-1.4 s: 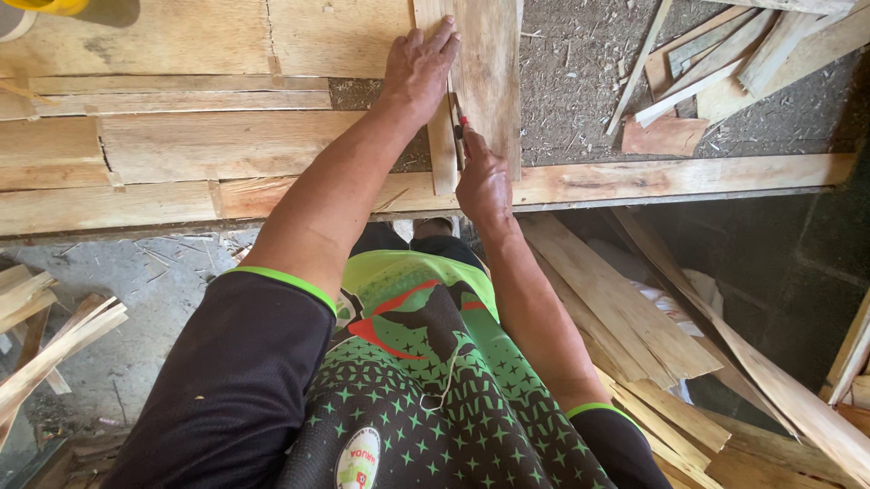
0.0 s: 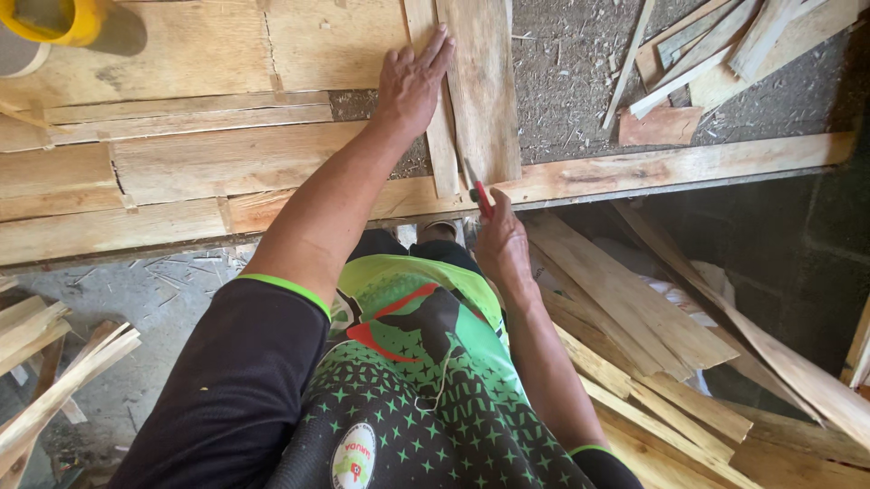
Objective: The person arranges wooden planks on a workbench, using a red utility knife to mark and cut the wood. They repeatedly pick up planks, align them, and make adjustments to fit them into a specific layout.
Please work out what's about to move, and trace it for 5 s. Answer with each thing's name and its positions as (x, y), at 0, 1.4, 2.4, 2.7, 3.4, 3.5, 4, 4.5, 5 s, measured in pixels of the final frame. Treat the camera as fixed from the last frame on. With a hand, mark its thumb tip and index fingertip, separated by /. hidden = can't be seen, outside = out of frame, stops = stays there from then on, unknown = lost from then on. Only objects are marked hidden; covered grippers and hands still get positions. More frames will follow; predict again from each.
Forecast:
red utility knife: (478, 190) (642, 150) (706, 143) (714, 155) (537, 131) (521, 143) (558, 152) (553, 138) (528, 83)
long narrow wood strip: (434, 88) (401, 30) (310, 1) (321, 23) (349, 49) (340, 45) (363, 69) (379, 57) (375, 58)
wide wood veneer plank: (481, 68) (549, 17) outside outside (735, 13) stops
left hand: (416, 73)/(452, 35) (417, 56)/(413, 53) (327, 2)/outside (332, 16)/outside (340, 38)/(348, 30) (311, 21)/(324, 13) (417, 45)/(429, 25) (441, 53)/(452, 32) (488, 93)/(504, 74)
right hand: (489, 218)/(495, 190) (612, 161)/(612, 162) (675, 129)/(669, 131) (693, 138)/(696, 137) (498, 139)/(504, 140) (490, 154)/(497, 154) (539, 164)/(536, 159) (544, 161)/(563, 129) (528, 114)/(536, 72)

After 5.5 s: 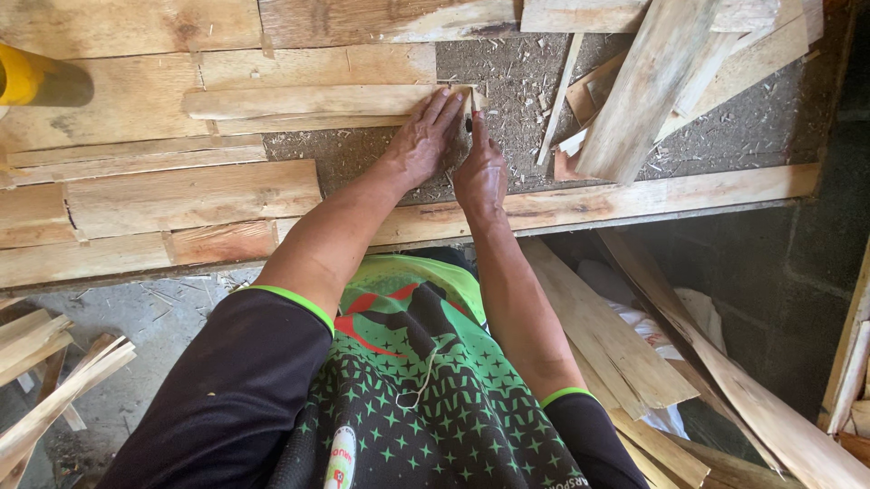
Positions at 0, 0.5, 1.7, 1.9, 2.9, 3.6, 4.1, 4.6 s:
red utility knife: (474, 118) (471, 129) (471, 114) (471, 116) (468, 143) (472, 120) (471, 120) (480, 136)
left hand: (453, 144)/(460, 108) (437, 139)/(460, 103) (438, 140)/(461, 110) (442, 139)/(460, 109) (441, 146)/(462, 110) (442, 142)/(462, 109) (433, 138)/(462, 110) (439, 145)/(462, 114)
right hand: (470, 157)/(482, 111) (479, 169)/(478, 122) (475, 145)/(479, 109) (472, 144)/(477, 109) (476, 181)/(476, 141) (478, 150)/(482, 116) (482, 151)/(478, 118) (490, 164)/(484, 133)

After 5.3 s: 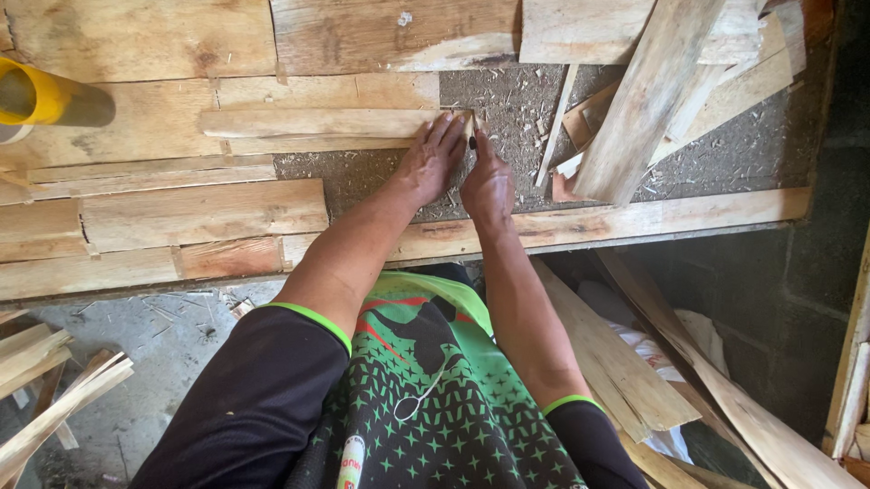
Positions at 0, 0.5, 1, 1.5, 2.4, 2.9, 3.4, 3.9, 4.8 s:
red utility knife: (474, 134) (489, 170) (495, 115) (558, 140) (450, 169) (531, 173) (552, 154) (544, 155) (535, 148)
long narrow wood strip: (339, 124) (339, 124) (335, 129) (323, 142) (254, 121) (378, 150) (386, 160) stops
small wood chip: hidden (479, 125) (475, 132) (512, 124) (492, 122) stops
left hand: (444, 158)/(464, 130) (433, 161)/(465, 134) (344, 131)/(359, 99) (328, 135)/(336, 137) (265, 122)/(256, 123) (249, 194)/(246, 191) (276, 202)/(262, 176) stops
right hand: (481, 159)/(480, 133) (494, 191)/(496, 167) (484, 139)/(496, 136) (527, 146)/(540, 144) (426, 165)/(428, 158) (504, 168)/(508, 166) (525, 156)/(529, 158) (519, 155)/(524, 154) (511, 146)/(520, 157)

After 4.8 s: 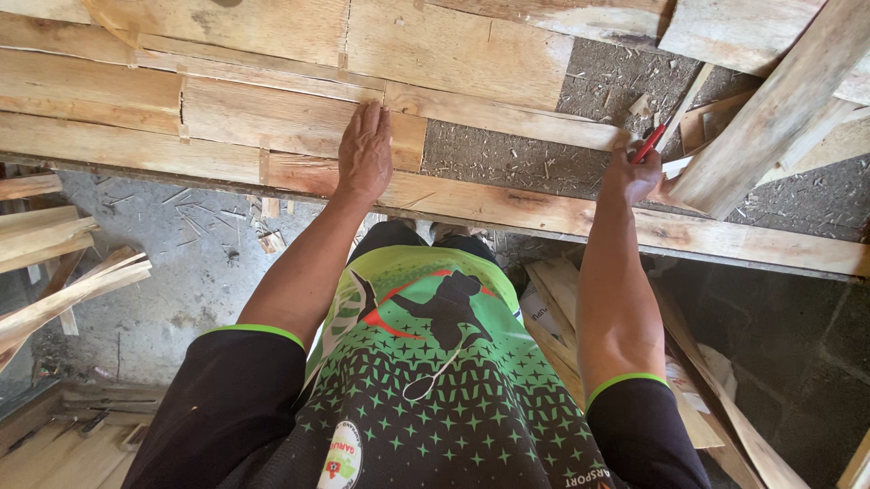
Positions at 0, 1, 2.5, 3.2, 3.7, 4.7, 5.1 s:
red utility knife: (650, 143) (645, 142) (533, 105) (534, 108) (533, 107) (522, 136) (517, 134)
left hand: (378, 140)/(381, 105) (382, 142)/(381, 108) (396, 142)/(384, 113) (488, 145)/(509, 121) (498, 135)/(506, 118) (504, 132)/(501, 124) (499, 128)/(503, 115)
right hand: (625, 136)/(629, 149) (621, 142)/(631, 148) (520, 125)/(529, 123) (523, 129)/(533, 127) (520, 127)/(533, 125) (516, 171)/(531, 136) (511, 173)/(527, 136)

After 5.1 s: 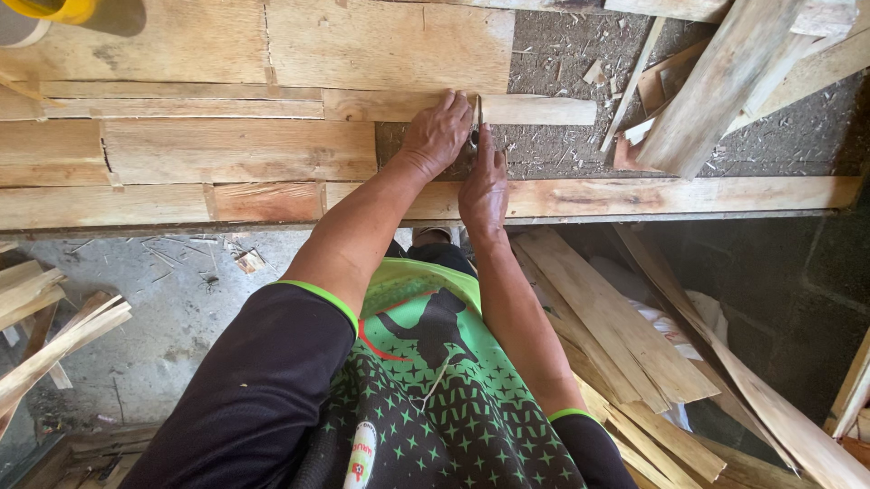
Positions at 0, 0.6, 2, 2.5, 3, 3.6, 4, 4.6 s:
left hand: (460, 120)/(463, 104) (461, 120)/(453, 128) (451, 135)/(467, 105) (450, 138)/(468, 108) (451, 155)/(454, 117) (448, 158)/(461, 115) stops

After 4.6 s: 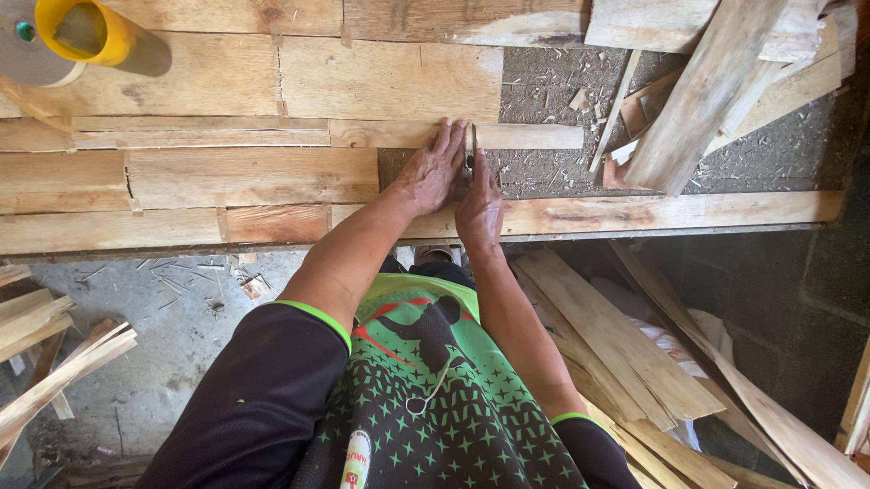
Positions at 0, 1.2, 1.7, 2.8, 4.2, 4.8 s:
red utility knife: (473, 152) (475, 175) (474, 149) (472, 151) (534, 129) (552, 146)
short wood strip: hidden (530, 136) (530, 136) (530, 136) (517, 155) (533, 151)
right hand: (474, 185)/(481, 149) (478, 206)/(478, 171) (473, 185)/(481, 147) (477, 182)/(477, 147) (542, 142)/(545, 133) (556, 154)/(562, 155)

